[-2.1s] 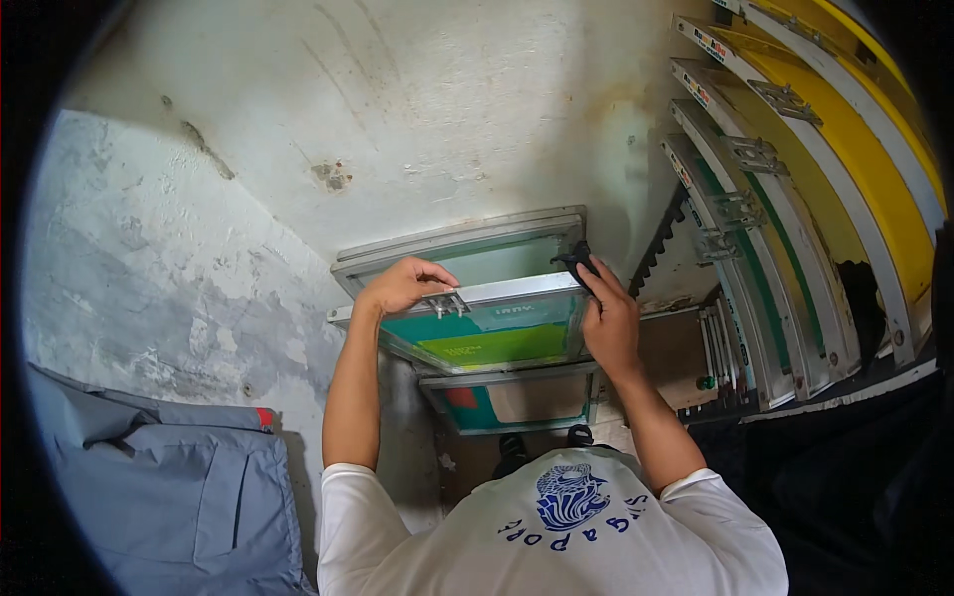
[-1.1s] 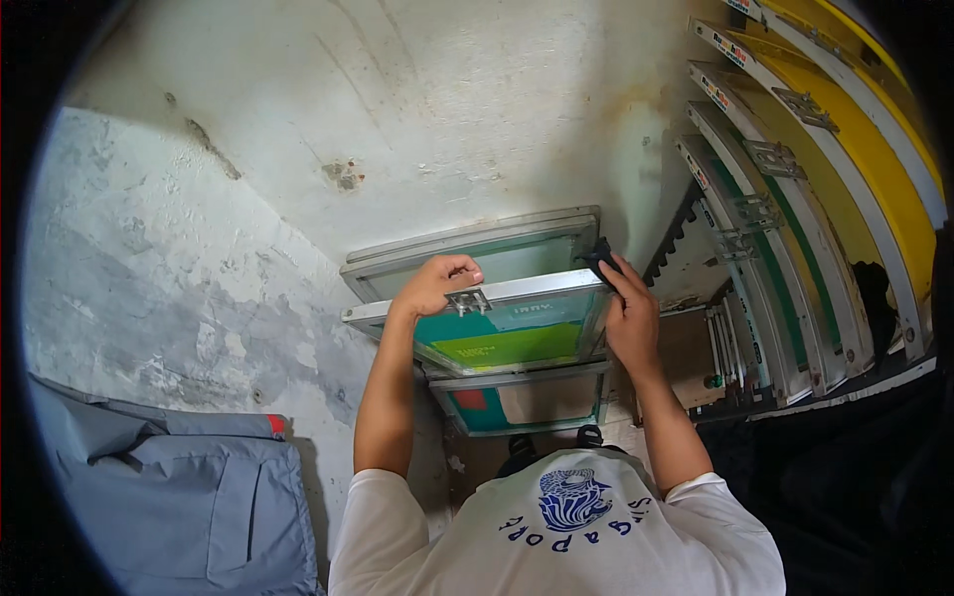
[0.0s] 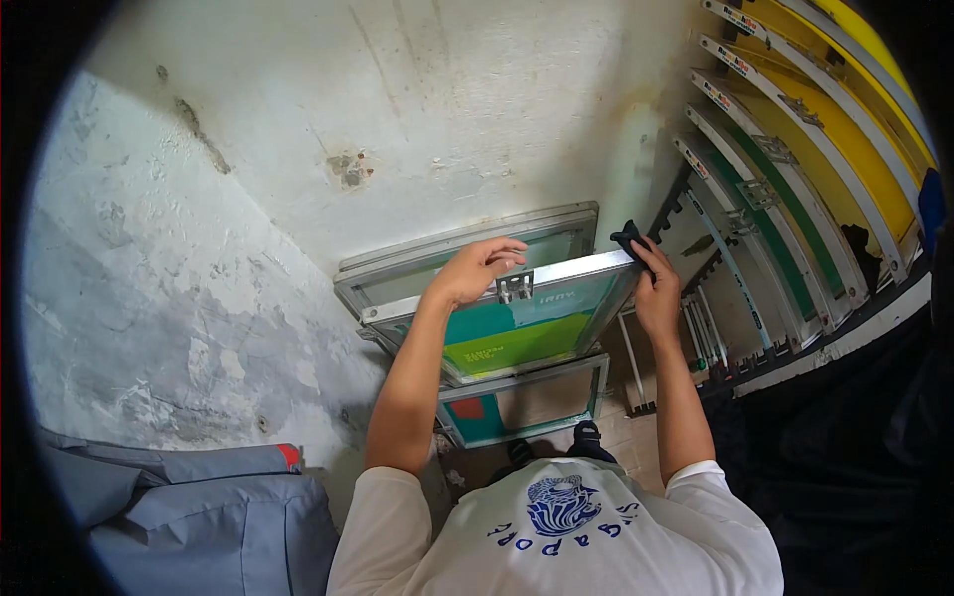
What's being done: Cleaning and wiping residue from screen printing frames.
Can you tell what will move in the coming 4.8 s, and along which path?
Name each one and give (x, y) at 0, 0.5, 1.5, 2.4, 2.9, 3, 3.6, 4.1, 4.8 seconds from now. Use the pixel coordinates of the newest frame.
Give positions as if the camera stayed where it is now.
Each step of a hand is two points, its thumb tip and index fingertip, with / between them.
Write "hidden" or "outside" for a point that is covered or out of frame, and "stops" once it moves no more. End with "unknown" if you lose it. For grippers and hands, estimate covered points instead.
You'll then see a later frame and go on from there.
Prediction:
aluminium screen printing frame with teal and lime mesh: (513, 328) (494, 327) (477, 338) (507, 327) (515, 316) (512, 315) (511, 322) (488, 332) (481, 338)
black wiping cloth: (629, 240) (604, 248) (570, 259) (615, 245) (623, 233) (621, 232) (620, 236) (588, 251) (564, 259)
left hand: (514, 258)/(520, 259) (490, 278)/(496, 275) (456, 280)/(449, 293) (500, 262)/(496, 267) (508, 244)/(509, 248) (495, 239)/(495, 242) (430, 262)/(428, 255) (389, 267)/(382, 280) (378, 279)/(377, 272)
right hand: (648, 271)/(635, 243) (623, 281)/(608, 251) (595, 290)/(576, 262) (634, 276)/(621, 246) (641, 264)/(628, 235) (639, 263)/(626, 234) (637, 266)/(625, 238) (608, 284)/(593, 253) (589, 291)/(571, 263)

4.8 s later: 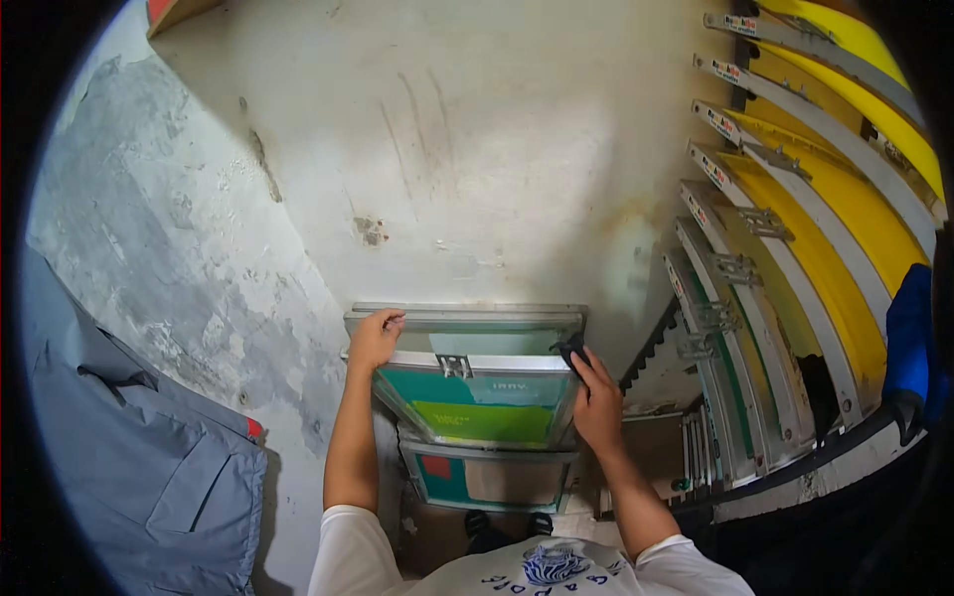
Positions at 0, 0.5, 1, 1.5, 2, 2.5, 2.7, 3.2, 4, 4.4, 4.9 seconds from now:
aluminium screen printing frame with teal and lime mesh: (475, 404) (485, 402) (506, 403) (521, 404) (514, 400) (492, 398) (483, 399) (472, 406) (510, 410) (547, 399) (535, 397)
black wiping cloth: (571, 350) (585, 352) (593, 350) (577, 356) (576, 348) (519, 344) (592, 344) (568, 350) (597, 361) (576, 353) (570, 327)
left hand: (400, 323)/(401, 317) (417, 320)/(404, 337) (457, 332)/(455, 332) (490, 341)/(478, 344) (472, 328)/(477, 325) (433, 324)/(431, 322) (411, 322)/(410, 317) (387, 315)/(375, 331) (454, 328)/(462, 317) (523, 308)/(511, 317) (442, 289)/(447, 305)
right hand: (587, 385)/(576, 355) (596, 384)/(587, 357) (606, 390)/(600, 354) (596, 396)/(588, 360) (593, 392)/(584, 356) (541, 392)/(529, 357) (594, 384)/(584, 351) (581, 391)/(572, 354) (625, 379)/(604, 354) (600, 336)/(586, 340) (552, 357)/(556, 342)

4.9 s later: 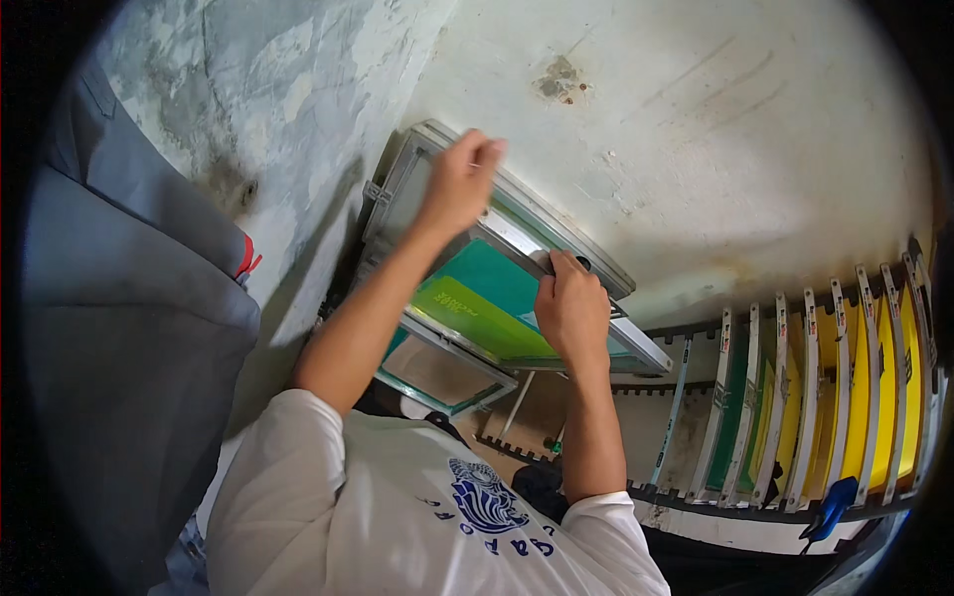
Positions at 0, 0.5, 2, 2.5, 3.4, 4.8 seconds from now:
aluminium screen printing frame with teal and lime mesh: (507, 302) (495, 295) (461, 280) (470, 278) (458, 325) (419, 297)
black wiping cloth: (578, 264) (552, 243) (459, 433) (492, 387) (553, 374) (526, 326)
left hand: (491, 147)/(479, 163) (398, 231)/(382, 206) (485, 247)/(501, 239) (510, 191)/(490, 197) (340, 226)/(339, 223) (351, 212)/(338, 212)
right hand: (548, 278)/(554, 266) (517, 254)/(521, 232) (456, 447)/(464, 429) (483, 391)/(497, 385) (543, 381)/(557, 371) (511, 347)/(526, 331)

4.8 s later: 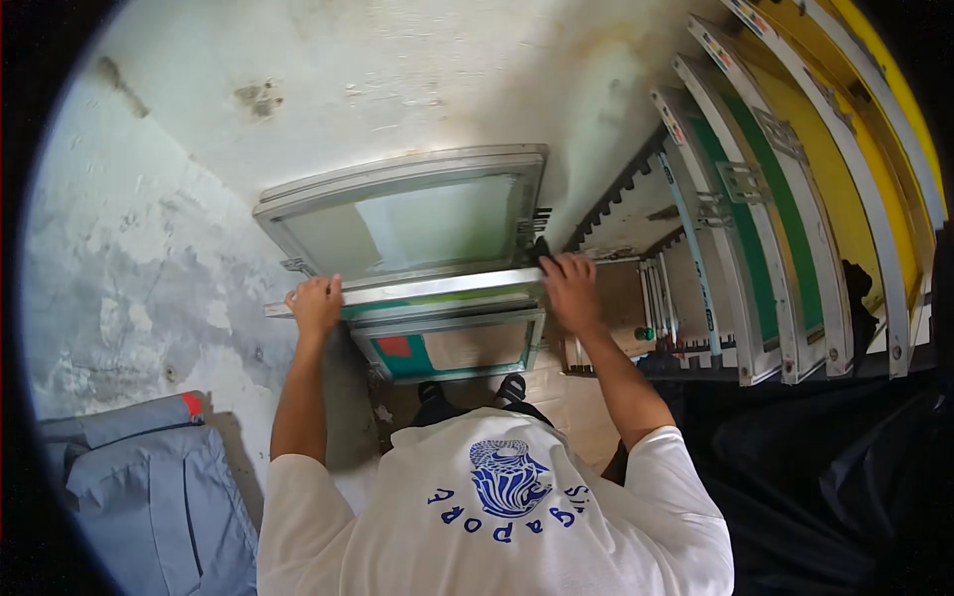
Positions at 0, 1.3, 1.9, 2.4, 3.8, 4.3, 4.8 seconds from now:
aluminium screen printing frame with teal and lime mesh: (435, 298) (466, 287) (469, 286) (452, 280) (424, 295) (446, 298) (464, 291)
black wiping cloth: (541, 252) (595, 241) (550, 246) (532, 235) (521, 274) (410, 275) (392, 278)
left hand: (336, 278)/(330, 285) (381, 271)/(379, 273) (382, 267)/(379, 272) (356, 265)/(355, 266) (318, 285)/(314, 289) (351, 283)/(348, 287) (396, 291)/(381, 251)
right hand: (542, 280)/(544, 257) (597, 281)/(594, 253) (562, 289)/(555, 257) (537, 277)/(534, 249) (530, 290)/(522, 263) (427, 309)/(419, 282) (410, 309)/(400, 274)

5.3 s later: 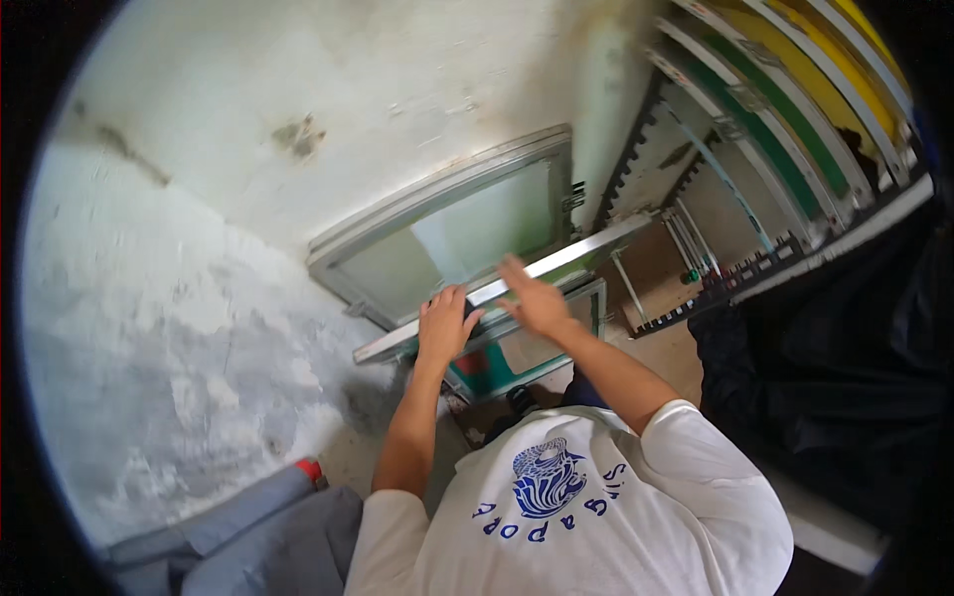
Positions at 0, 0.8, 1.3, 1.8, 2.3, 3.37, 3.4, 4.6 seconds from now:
aluminium screen printing frame with teal and lime mesh: (507, 295) (501, 297) (519, 298) (514, 293) (506, 290) (483, 317) (483, 320) (523, 311)
black wiping cloth: (467, 311) (398, 340) (434, 324) (474, 306) (493, 281) (582, 258) (583, 260) (474, 313)
left hand: (483, 314)/(465, 287) (407, 337)/(392, 323) (517, 305)/(500, 271) (482, 320)/(451, 265) (433, 333)/(416, 297) (375, 368)/(368, 341) (375, 369)/(368, 342) (449, 344)/(440, 310)
right hand: (504, 305)/(499, 270) (524, 294)/(536, 251) (537, 305)/(545, 258) (486, 329)/(469, 286) (505, 302)/(496, 269) (594, 277)/(588, 250) (596, 276)/(591, 249) (502, 325)/(482, 297)

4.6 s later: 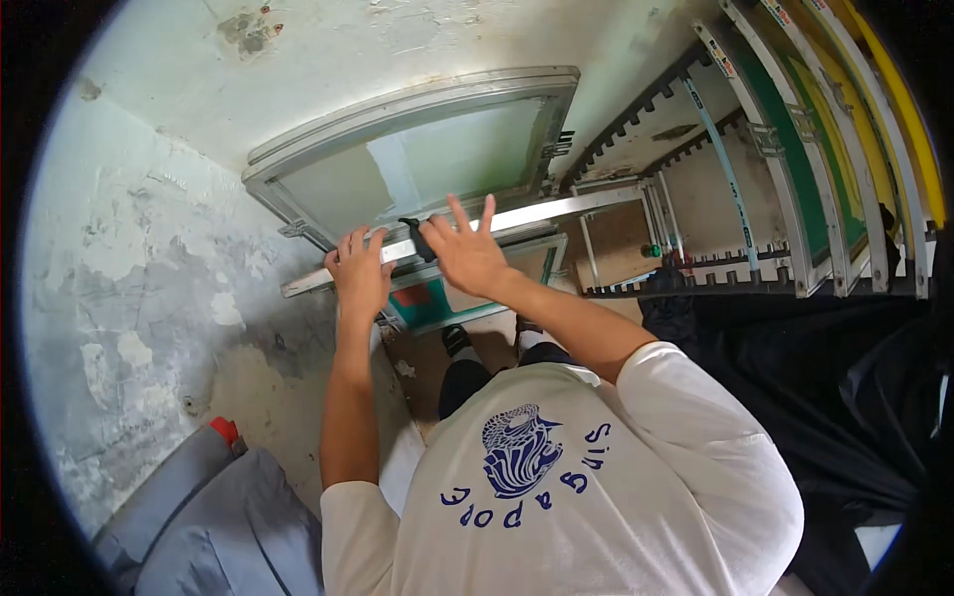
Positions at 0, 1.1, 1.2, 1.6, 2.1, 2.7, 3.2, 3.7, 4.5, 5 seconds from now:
aluminium screen printing frame with teal and lime mesh: (470, 243) (465, 214) (462, 211) (441, 215) (442, 216) (435, 226) (442, 229) (453, 228) (473, 223) (466, 215)
black wiping cloth: (419, 238) (385, 226) (351, 235) (294, 255) (387, 215) (518, 196) (541, 180) (535, 182) (471, 199) (356, 229)
left hand: (389, 268)/(383, 232) (373, 246)/(372, 213) (341, 255)/(338, 222) (292, 273)/(286, 239) (382, 241)/(375, 194) (354, 251)/(337, 205) (348, 260)/(335, 212) (398, 253)/(380, 203) (470, 211)/(458, 184) (352, 234)/(340, 210)
right hand: (446, 255)/(429, 223) (429, 240)/(426, 190) (418, 239)/(415, 191) (398, 246)/(395, 197) (397, 239)/(378, 198) (531, 207)/(520, 176) (554, 203)/(548, 173) (531, 224)/(545, 175) (492, 221)/(485, 161) (500, 213)/(490, 157)

